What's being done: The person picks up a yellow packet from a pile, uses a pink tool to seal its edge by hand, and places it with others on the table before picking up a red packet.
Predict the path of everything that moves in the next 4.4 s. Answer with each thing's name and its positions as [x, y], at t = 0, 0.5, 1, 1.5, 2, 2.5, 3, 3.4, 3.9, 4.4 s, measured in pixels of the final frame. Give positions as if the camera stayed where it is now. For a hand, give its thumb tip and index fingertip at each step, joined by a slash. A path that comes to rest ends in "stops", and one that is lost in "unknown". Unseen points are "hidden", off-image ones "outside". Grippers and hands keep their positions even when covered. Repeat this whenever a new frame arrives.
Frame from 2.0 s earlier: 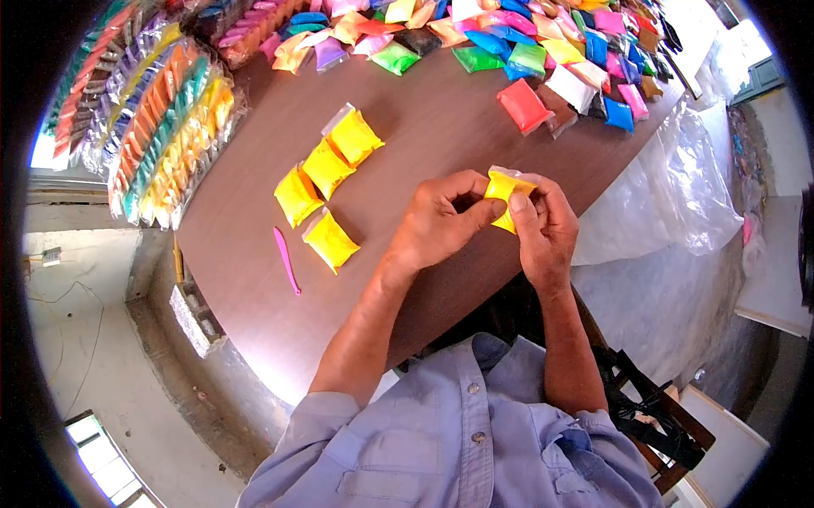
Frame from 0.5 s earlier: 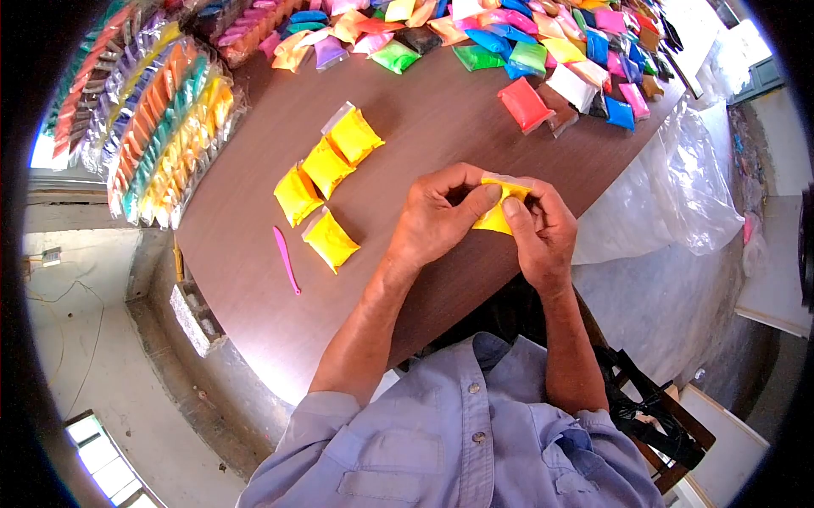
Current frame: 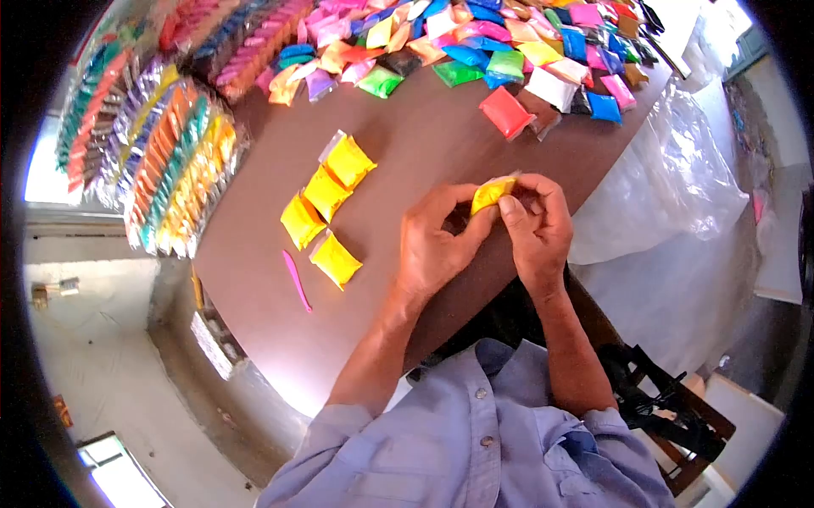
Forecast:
yellow clay packet: [492, 194] [503, 229] [478, 253] [473, 254] [467, 257] [463, 263] [456, 260] [453, 258] [451, 258] [448, 266]
left hand: [493, 211]/[485, 192] [501, 251]/[486, 226] [477, 263]/[474, 247] [467, 254]/[463, 247] [442, 264]/[428, 251] [295, 284]/[289, 283] [294, 284]/[289, 287] [295, 287]/[290, 290] [290, 290]/[286, 286] [288, 287]/[285, 285]
right hand: [505, 203]/[516, 178] [516, 229]/[508, 207] [487, 250]/[479, 235] [484, 248]/[477, 237] [476, 250]/[478, 227] [472, 250]/[478, 225] [460, 284]/[462, 266] [458, 289]/[459, 273] stops

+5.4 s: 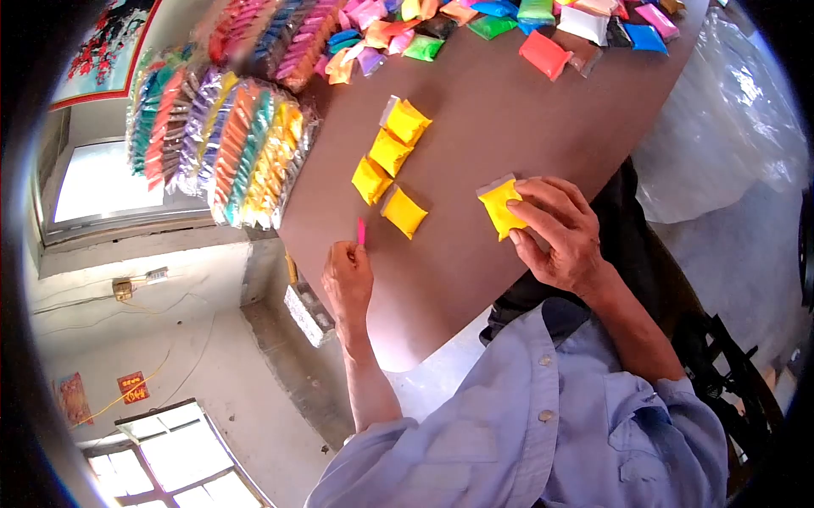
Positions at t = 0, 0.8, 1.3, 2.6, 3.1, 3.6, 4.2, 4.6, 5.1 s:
pink plastic sculpting tool: [361, 243] [480, 223] [471, 201] [503, 205] [486, 196] [480, 190] [484, 222] [473, 218] [491, 227]
left hand: [361, 248]/[356, 251] [475, 227]/[471, 216] [466, 206]/[461, 202] [491, 208]/[484, 205] [475, 204]/[466, 201] [471, 193]/[461, 190] [475, 230]/[469, 230] [472, 223]/[465, 228] [488, 233]/[480, 235]
right hand: [517, 231]/[516, 207] [516, 238]/[511, 226] [515, 237]/[510, 225] [518, 237]/[515, 225] [518, 238]/[515, 227] [515, 237]/[513, 225] [518, 224]/[522, 213] stops

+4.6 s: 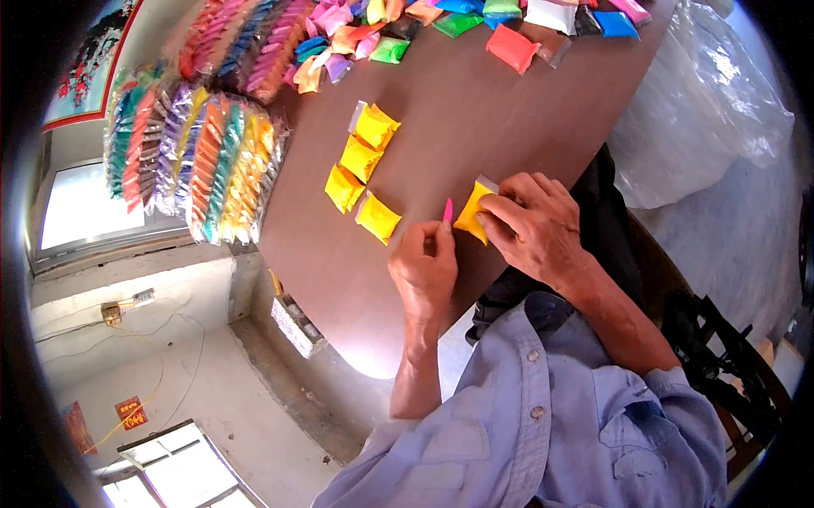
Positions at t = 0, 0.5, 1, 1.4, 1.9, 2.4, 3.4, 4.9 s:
yellow clay packet: [477, 211] [477, 211] [475, 210] [476, 210] [478, 210] [479, 209] [475, 207] [489, 193]
pink plastic sculpting tool: [446, 220] [464, 227] [475, 228] [442, 221] [452, 211] [464, 213] [447, 211] [487, 183]
left hand: [446, 224]/[440, 229] [463, 233]/[455, 236] [470, 236]/[465, 238] [439, 226]/[435, 231] [451, 215]/[446, 217] [461, 216]/[454, 218] [443, 216]/[436, 217] [477, 186]/[474, 180]
right hand: [487, 216]/[493, 207] [489, 215]/[496, 208] [489, 214]/[496, 207] [489, 215]/[496, 207] [492, 220]/[496, 210] [490, 219]/[495, 208] [489, 230]/[491, 215] [504, 221]/[496, 209]

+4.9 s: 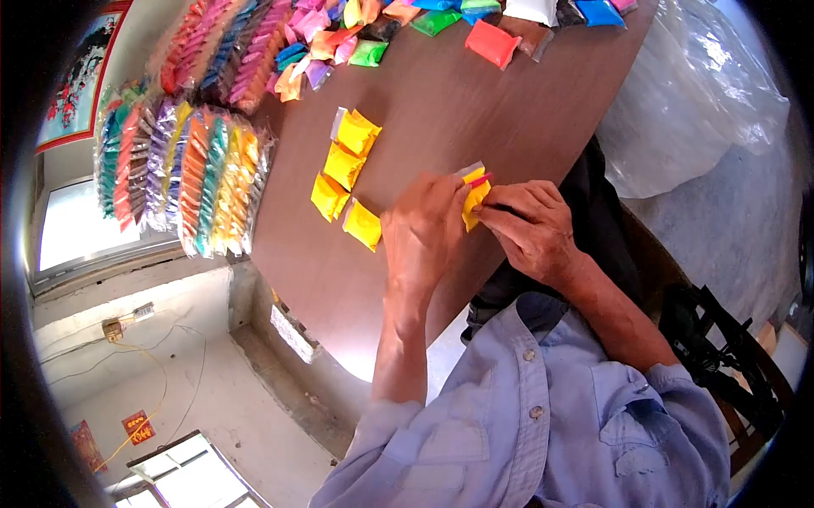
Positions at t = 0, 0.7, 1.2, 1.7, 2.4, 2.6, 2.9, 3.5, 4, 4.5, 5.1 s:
pink plastic sculpting tool: [471, 185] [475, 183] [467, 205] [443, 183] [446, 187] [458, 196] [441, 180] [476, 175] [475, 189] [462, 162] [456, 181]
left hand: [460, 190]/[457, 183] [466, 185]/[460, 185] [458, 211]/[452, 207] [436, 190]/[433, 191] [439, 198]/[433, 197] [446, 203]/[440, 201] [433, 187]/[427, 186] [464, 178]/[458, 174] [466, 195]/[460, 191] [455, 166]/[448, 163] [448, 184]/[442, 182]

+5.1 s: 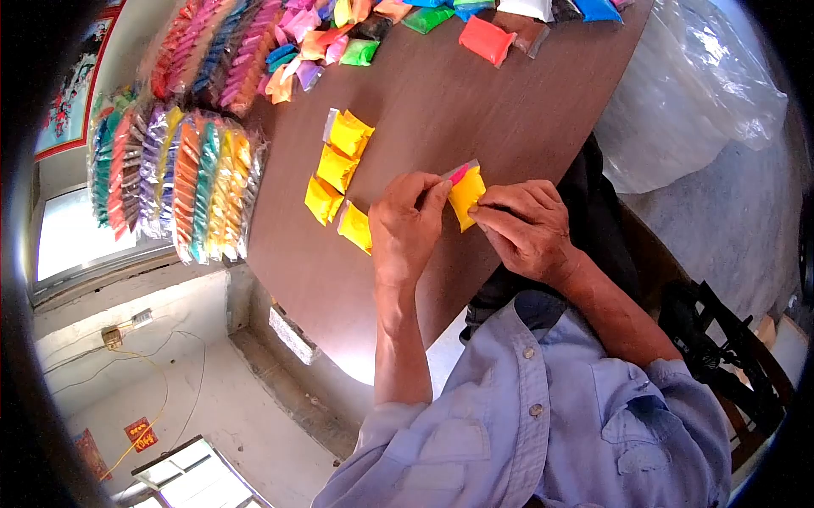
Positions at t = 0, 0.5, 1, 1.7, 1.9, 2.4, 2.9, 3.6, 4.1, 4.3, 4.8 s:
pink plastic sculpting tool: [452, 182] [463, 185] [453, 158] [443, 177] [435, 174] [453, 207] [453, 216] [450, 222] [427, 200] [444, 217] [429, 199]
left hand: [443, 185]/[437, 183] [453, 192]/[449, 189] [447, 162]/[441, 160] [435, 183]/[426, 180] [429, 178]/[420, 176] [447, 211]/[441, 213] [451, 225]/[442, 226] [445, 229]/[438, 231] [427, 208]/[421, 214] [440, 223]/[433, 229] [428, 205]/[422, 211]
right hand: [485, 223]/[479, 214] [485, 225]/[481, 215] [486, 224]/[480, 216] [481, 225]/[478, 214] [482, 222]/[480, 209] [479, 209]/[480, 197] [476, 206]/[477, 191] [468, 198]/[476, 187] stops

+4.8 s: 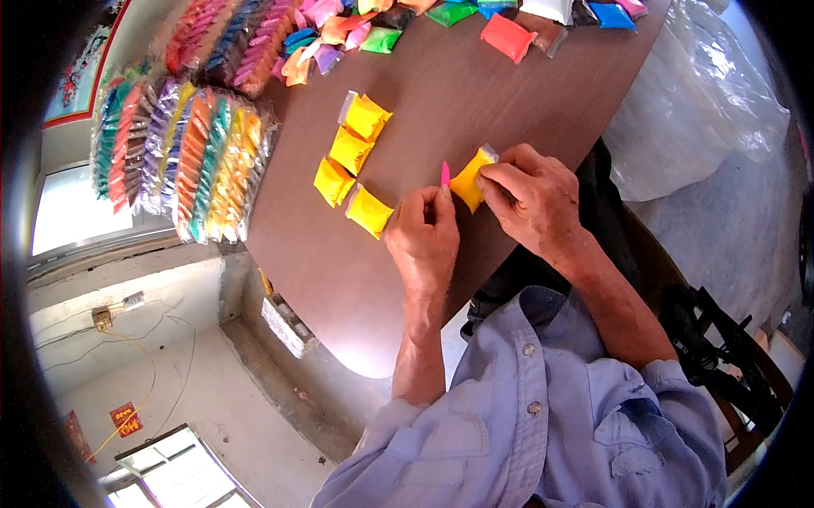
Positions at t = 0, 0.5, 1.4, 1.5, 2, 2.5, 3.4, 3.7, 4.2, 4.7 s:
pink plastic sculpting tool: [445, 184] [463, 199] [449, 183] [443, 180] [468, 189] [443, 179] [467, 193] [452, 165] [475, 184] [469, 141]
left hand: [444, 190]/[437, 196] [462, 206]/[455, 211] [447, 189]/[439, 193] [442, 185]/[435, 189] [464, 197]/[458, 199] [439, 186]/[433, 190] [462, 199]/[455, 198] [445, 171]/[439, 175] [469, 191]/[462, 188] [463, 145]/[458, 144]
right hand: [485, 184]/[493, 175] [485, 184]/[495, 178] [486, 183]/[494, 176] [486, 185]/[495, 177] [486, 187]/[495, 178] [493, 191]/[493, 179] [491, 208]/[488, 190] [493, 209]/[489, 194] stops

